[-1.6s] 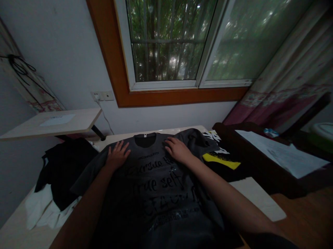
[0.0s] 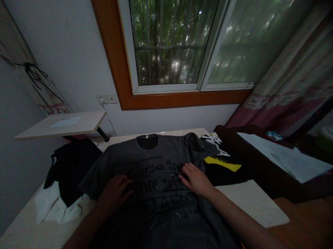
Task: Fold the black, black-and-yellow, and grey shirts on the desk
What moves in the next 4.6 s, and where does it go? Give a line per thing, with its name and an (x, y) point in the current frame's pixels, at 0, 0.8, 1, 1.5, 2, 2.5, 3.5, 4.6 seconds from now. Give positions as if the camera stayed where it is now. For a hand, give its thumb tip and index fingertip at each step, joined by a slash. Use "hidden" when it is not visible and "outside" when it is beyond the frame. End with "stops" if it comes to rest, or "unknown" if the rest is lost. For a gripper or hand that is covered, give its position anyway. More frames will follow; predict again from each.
grey t-shirt with black lettering: (156, 187) (157, 217) (156, 218) (154, 216) (155, 213) (154, 215) (156, 216) (151, 194)
left hand: (130, 190)/(132, 182) (120, 212)/(126, 212) (109, 185)/(113, 181) (88, 175)/(88, 176) unknown
right hand: (180, 176)/(183, 176) (189, 207)/(191, 211) (178, 192)/(183, 195) (151, 171)/(147, 163) (156, 160)/(153, 153) (157, 153)/(154, 149) (169, 146)/(169, 146) (156, 141)/(154, 138)

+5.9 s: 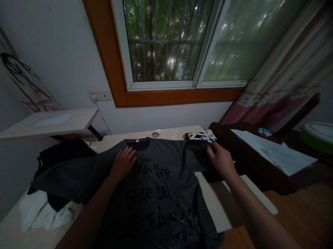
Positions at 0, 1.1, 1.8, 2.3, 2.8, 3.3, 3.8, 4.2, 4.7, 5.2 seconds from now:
grey t-shirt with black lettering: (149, 195) (150, 192) (151, 194) (151, 195) (153, 187) (153, 182) (154, 182) (153, 182) (153, 180) (152, 173)
left hand: (135, 158)/(136, 151) (136, 159)/(136, 150) (120, 149)/(122, 145) (109, 150)/(111, 151) (109, 142)/(110, 143) (117, 139)/(117, 137) (133, 152)/(131, 146) (116, 156)/(115, 150) (116, 148)/(113, 142) (119, 142)/(114, 137)
right hand: (207, 147)/(206, 146) (220, 150)/(224, 137) (166, 147)/(163, 146) (168, 142)/(167, 139) (173, 134)/(172, 131) (172, 132)/(170, 131) (158, 148)/(159, 141) (167, 144)/(169, 139) (169, 138)/(171, 134) (167, 134)/(170, 130)

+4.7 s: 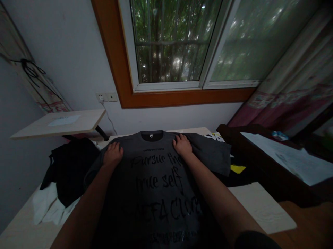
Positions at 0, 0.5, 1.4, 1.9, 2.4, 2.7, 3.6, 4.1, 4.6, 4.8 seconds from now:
grey t-shirt with black lettering: (157, 182) (156, 175) (157, 175) (156, 174) (156, 173) (156, 174) (156, 175) (156, 174) (156, 171) (155, 167)
left hand: (121, 148)/(119, 143) (124, 143)/(119, 137) (123, 168)/(123, 162) (118, 168)/(116, 161) (119, 162)/(117, 155) (118, 164)/(117, 157) (108, 183)/(112, 176) (103, 184)/(113, 172) (105, 174)/(114, 162) (107, 168)/(116, 158)
right hand: (174, 140)/(177, 136) (172, 136)/(176, 131) (182, 162)/(179, 154) (181, 159)/(180, 152) (178, 151)/(177, 145) (180, 156)/(179, 148) (193, 183)/(187, 172) (186, 168)/(185, 158) (181, 156)/(181, 149) (179, 152)/(179, 145)

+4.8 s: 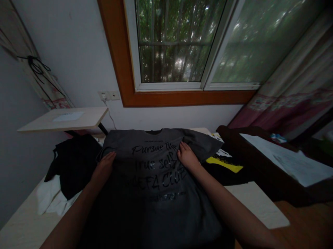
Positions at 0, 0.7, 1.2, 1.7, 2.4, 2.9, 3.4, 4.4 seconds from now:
grey t-shirt with black lettering: (155, 165) (153, 151) (153, 151) (152, 151) (154, 156) stops
left hand: (109, 164)/(117, 155) (112, 151)/(119, 144) (112, 156)/(118, 148) (108, 174)/(111, 165) (93, 193)/(100, 179) (87, 210)/(97, 191) (95, 186)/(97, 181) (128, 152)/(126, 145)
right hand: (179, 151)/(179, 144) (173, 140)/(173, 134) (178, 145)/(176, 140) (191, 168)/(190, 156) (208, 189)/(204, 191) (209, 194)/(210, 195) (205, 174)/(207, 180) (170, 145)/(171, 140)

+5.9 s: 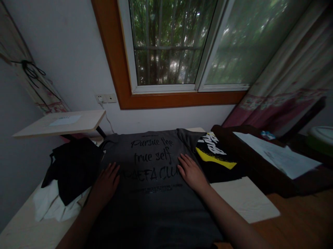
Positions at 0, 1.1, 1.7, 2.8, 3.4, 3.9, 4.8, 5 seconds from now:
left hand: (118, 177)/(120, 167) (131, 154)/(130, 147) (120, 158)/(119, 151) (119, 159)/(119, 152) (117, 160)/(118, 153) (111, 164)/(118, 157) (110, 165)/(116, 160) (110, 164)/(115, 158)
right hand: (179, 167)/(178, 158) (164, 149)/(166, 143) (174, 149)/(176, 143) (175, 150)/(175, 144) (174, 152)/(172, 147) (179, 156)/(178, 150) (183, 157)/(184, 156) (182, 159)/(183, 156)

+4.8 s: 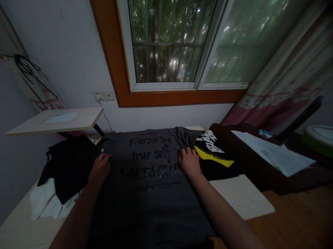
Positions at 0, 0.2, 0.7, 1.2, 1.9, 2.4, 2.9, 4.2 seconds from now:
grey t-shirt with black lettering: (150, 156) (150, 156) (151, 156) (151, 162) (153, 177) stops
left hand: (108, 163)/(114, 158) (108, 162)/(113, 156) (111, 161)/(113, 156) (108, 173)/(112, 170) (107, 190)/(111, 182) (118, 145)/(117, 145) (113, 142)/(112, 142) (143, 143)/(140, 138)
right hand: (181, 155)/(183, 154) (180, 157)/(181, 154) (180, 156)/(182, 154) (184, 164)/(185, 163) (192, 177)/(192, 177) (184, 137)/(186, 134) (189, 127)/(190, 126) (156, 143)/(157, 136)

